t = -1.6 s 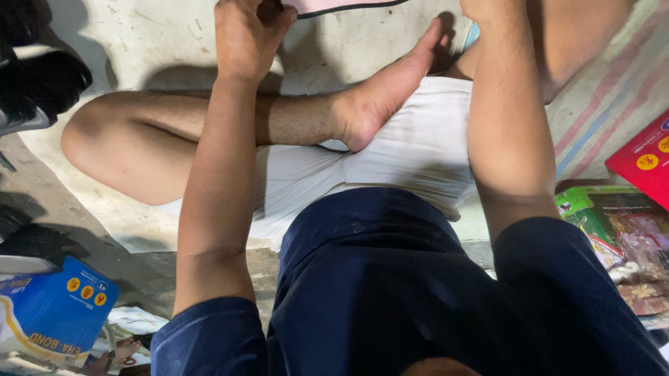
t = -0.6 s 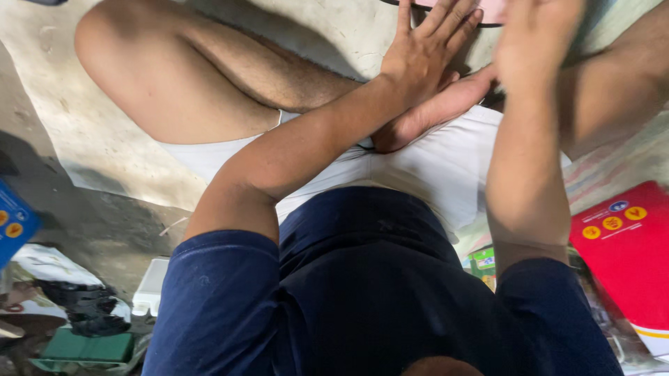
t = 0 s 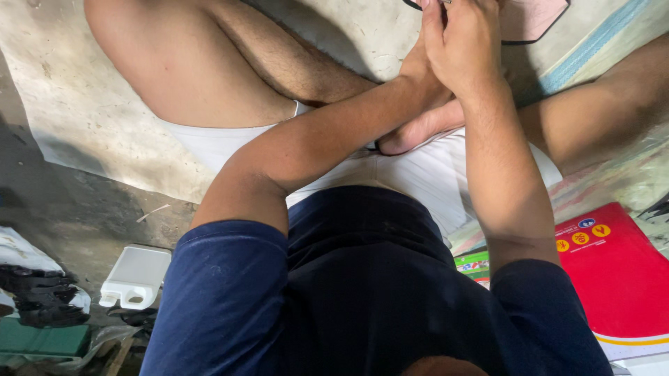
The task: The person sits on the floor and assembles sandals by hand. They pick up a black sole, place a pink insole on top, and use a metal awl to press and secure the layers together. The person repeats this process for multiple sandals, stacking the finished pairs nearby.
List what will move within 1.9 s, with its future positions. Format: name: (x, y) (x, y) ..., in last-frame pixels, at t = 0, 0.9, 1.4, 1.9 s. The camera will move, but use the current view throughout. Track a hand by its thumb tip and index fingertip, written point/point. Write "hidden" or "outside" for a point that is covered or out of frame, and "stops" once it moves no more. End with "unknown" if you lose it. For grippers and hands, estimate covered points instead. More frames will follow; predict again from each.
pink insole: (502, 15) (480, 10) (474, 18) (474, 14)
black sandal sole: (502, 21) (480, 15) (473, 22) (473, 19)
left hand: (468, 48)/(471, 20) (461, 78)/(478, 37) (462, 92)/(494, 34) (463, 90)/(491, 35)
right hand: (435, 8)/(430, 0) outside (526, 3)/outside (575, 10)/(559, 33)

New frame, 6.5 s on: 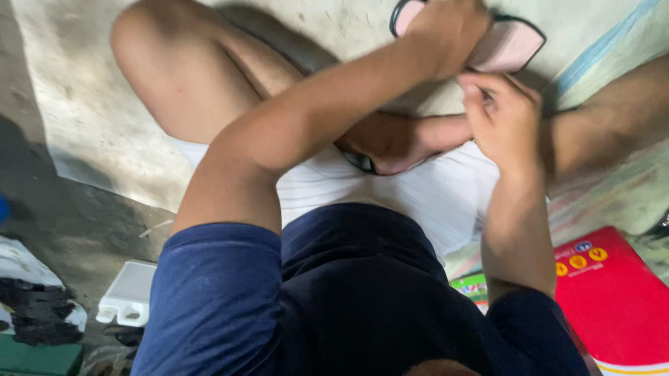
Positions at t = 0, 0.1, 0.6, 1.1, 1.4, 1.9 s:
pink insole: (476, 38) (490, 29) (501, 23) (487, 52) stops
black sandal sole: (473, 39) (488, 30) (499, 21) (499, 14) outside outside
metal awl: hidden (536, 102) (600, 58) (625, 49) (622, 55) (631, 65)
left hand: (478, 38)/(492, 20) (479, 40)/(493, 22) (461, 35)/(493, 8) (456, 24)/outside outside outside
right hand: (477, 83)/(475, 77) (529, 80)/(525, 72) (604, 55)/(599, 48) (634, 48)/(628, 40) (630, 53)/(626, 45) (638, 63)/(632, 54)

